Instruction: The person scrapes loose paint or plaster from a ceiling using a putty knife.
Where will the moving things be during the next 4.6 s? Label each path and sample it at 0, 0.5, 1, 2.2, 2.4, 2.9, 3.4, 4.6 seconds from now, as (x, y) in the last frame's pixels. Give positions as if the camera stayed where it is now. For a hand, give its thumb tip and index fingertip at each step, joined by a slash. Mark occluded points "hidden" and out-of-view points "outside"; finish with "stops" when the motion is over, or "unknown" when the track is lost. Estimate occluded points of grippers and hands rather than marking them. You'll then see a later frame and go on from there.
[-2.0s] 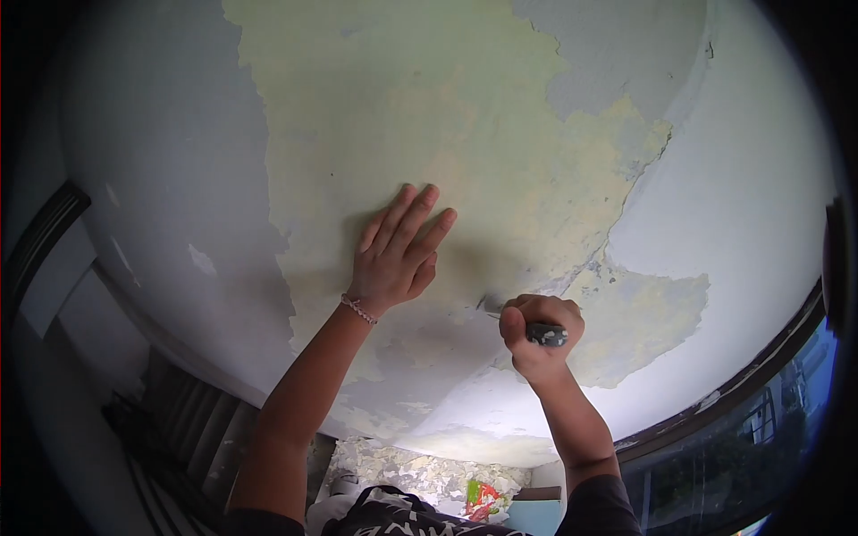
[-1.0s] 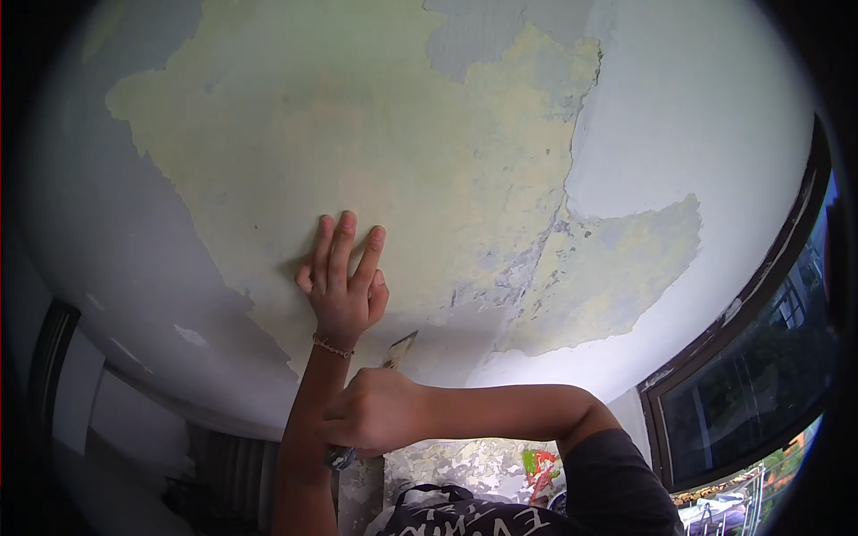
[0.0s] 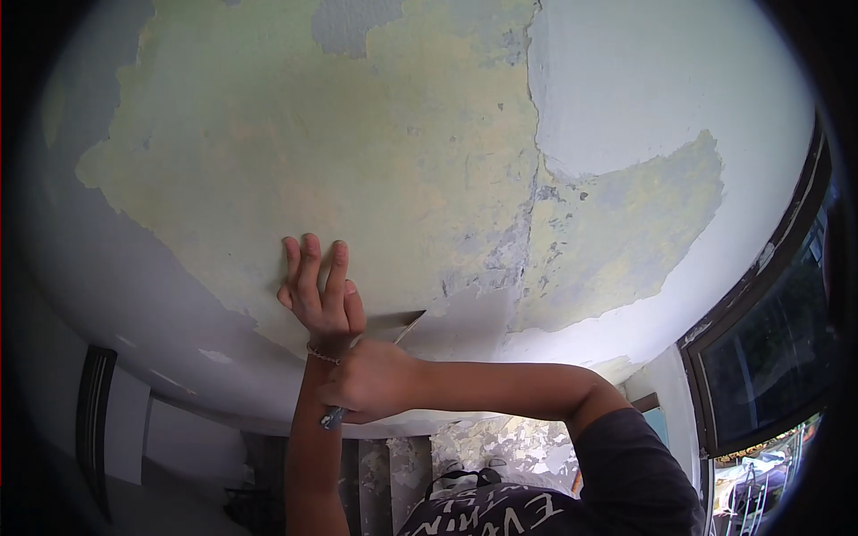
putty knife with dark handle: (386, 352) (380, 345) (393, 362) (372, 375) (374, 373) (373, 357) (354, 379) (375, 361)
left hand: (342, 285)/(342, 246) (339, 297)/(349, 267) (334, 300)/(346, 270) (334, 314)/(356, 298) (300, 317)/(324, 309) (295, 322)/(319, 310) (293, 320)/(315, 311) (295, 320)/(310, 311)
right hand: (338, 415)/(345, 396) (314, 411)/(315, 393) (343, 427)/(332, 411) (341, 421)/(344, 417) (331, 424)/(333, 414) (328, 407)/(330, 397) (319, 434)/(322, 425) (327, 428)/(330, 418)

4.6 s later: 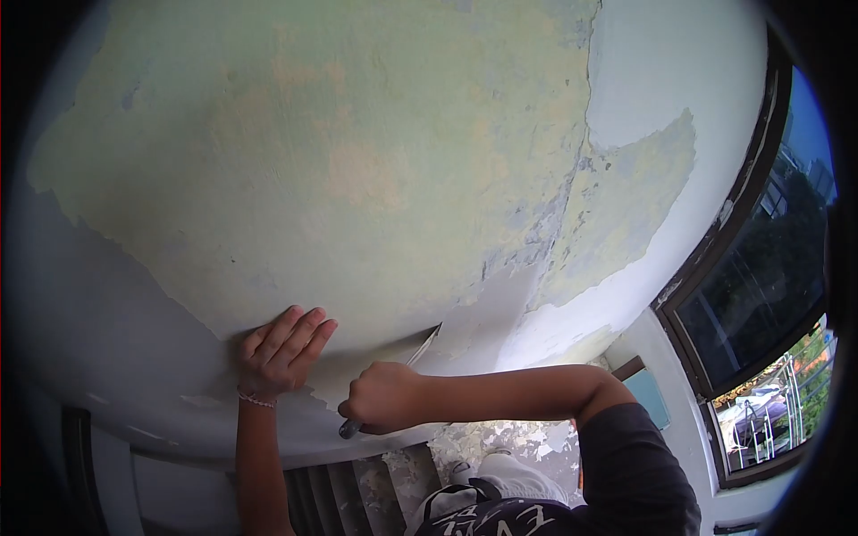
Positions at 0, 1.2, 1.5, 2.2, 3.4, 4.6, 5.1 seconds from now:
putty knife with dark handle: (408, 367) (425, 408) (406, 410) (416, 372) (412, 396) (417, 368) (434, 344)
right hand: (371, 455)/(372, 444) (407, 463)/(405, 457) (396, 460)/(397, 451) (396, 433)/(401, 425) (381, 449)/(384, 438) (393, 463)/(394, 449) (391, 430)/(398, 420)

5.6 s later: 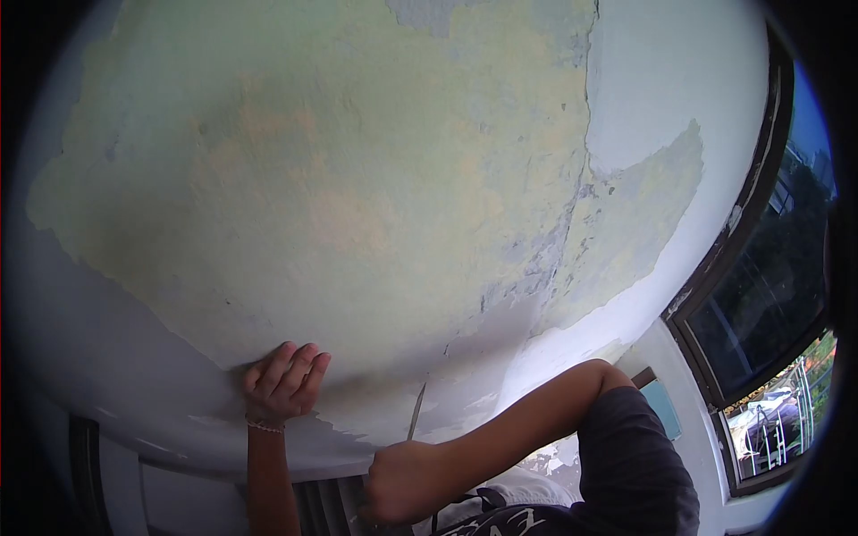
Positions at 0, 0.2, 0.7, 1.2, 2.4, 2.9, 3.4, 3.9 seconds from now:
putty knife with dark handle: (409, 440) (415, 399) (424, 385) (422, 414) (427, 408) (435, 402) (384, 433) (379, 435)
right hand: (388, 501)/(388, 488) (386, 465)/(385, 450) (379, 454)/(386, 438) (395, 477)/(382, 465) (386, 408)/(423, 410) (517, 433)/(482, 414) (410, 517)/(435, 481) (402, 506)/(426, 480)

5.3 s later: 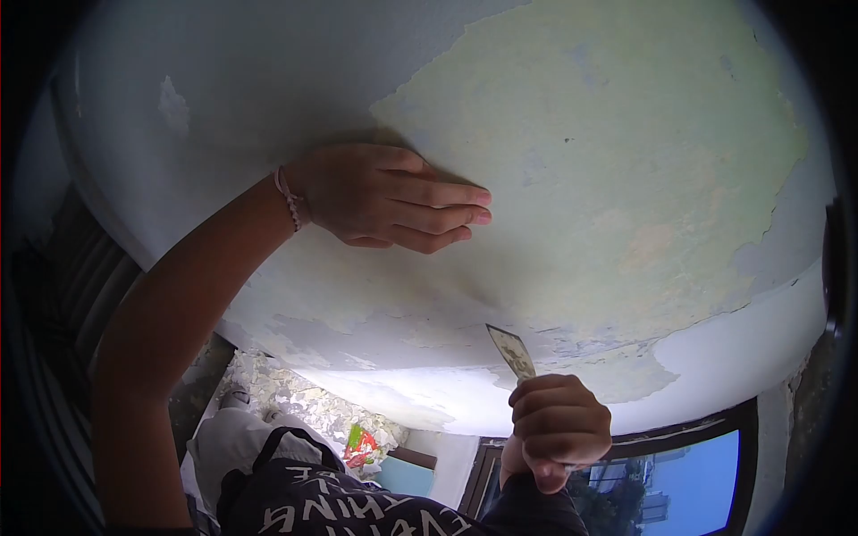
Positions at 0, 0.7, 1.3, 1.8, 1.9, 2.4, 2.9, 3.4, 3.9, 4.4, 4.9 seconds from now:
putty knife with dark handle: (528, 379) (450, 414) (475, 460) (492, 480) (497, 480) (502, 476) (502, 471) (642, 451) (630, 392) (643, 419) (627, 410)
left hand: (435, 228)/(458, 228) (427, 210)/(467, 213) (474, 321)/(466, 272) (485, 356)/(476, 328) (488, 359)/(478, 330) (522, 376)/(532, 346) (541, 393)/(568, 366) (584, 291)/(615, 259) (569, 270)/(598, 220) stops
right hand: (520, 439)/(521, 435) (414, 418)/(422, 419) (467, 451)/(463, 456) (488, 475)/(485, 477) (493, 473)/(489, 477) (494, 471)/(494, 475) (492, 466)/(491, 471) (668, 477)/(631, 472) (646, 418)/(617, 415) (674, 464)/(636, 450) (653, 438)/(618, 432)

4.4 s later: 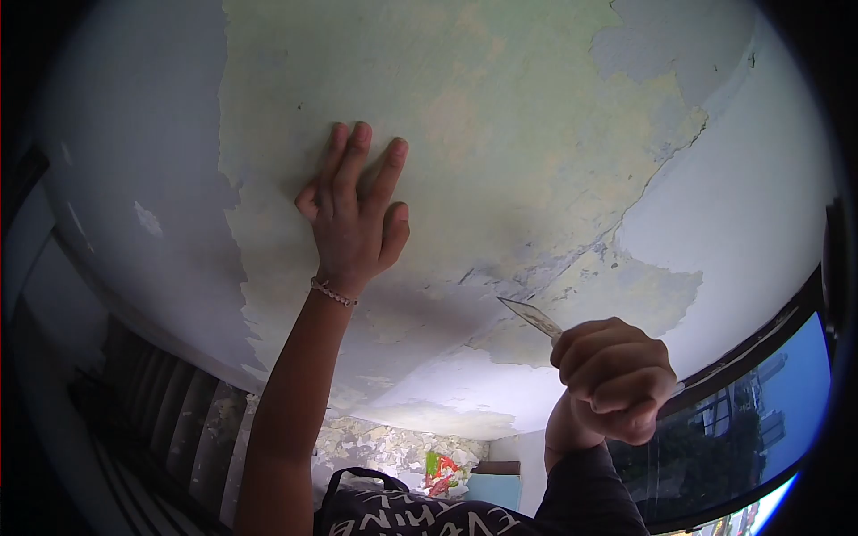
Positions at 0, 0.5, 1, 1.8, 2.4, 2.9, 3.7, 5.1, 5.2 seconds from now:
putty knife with dark handle: (558, 336) (533, 329) (566, 344) (499, 324) (557, 325) (533, 338) (574, 351) (555, 332) (557, 332)
right hand: (648, 401)/(587, 390) (590, 362)/(557, 368) (663, 404)/(607, 395) (538, 300)/(532, 328) (642, 373)/(603, 373) (598, 365)/(566, 375) (652, 412)/(612, 405) (606, 371)/(579, 372) (620, 374)/(591, 375)

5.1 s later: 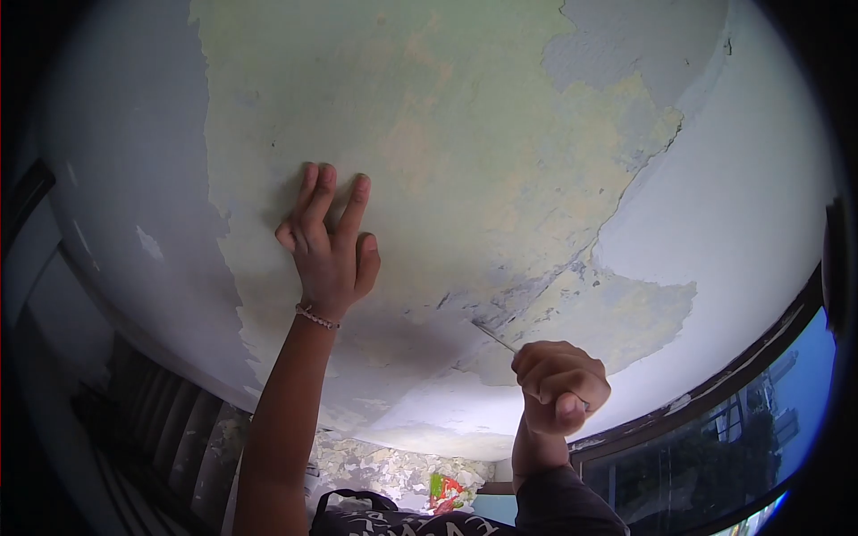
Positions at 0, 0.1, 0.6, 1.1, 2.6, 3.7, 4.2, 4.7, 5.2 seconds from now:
putty knife with dark handle: (519, 355) (521, 355) (535, 370) (534, 366) (531, 472) (426, 452) (445, 460) (440, 482) (404, 497)
right hand: (571, 395)/(548, 395) (586, 398)/(561, 398) (588, 411)/(557, 410) (609, 428)/(577, 417) (519, 458)/(520, 469) (324, 503)/(361, 485) (362, 497)/(398, 484) (361, 509)/(394, 501) (356, 509)/(384, 504)

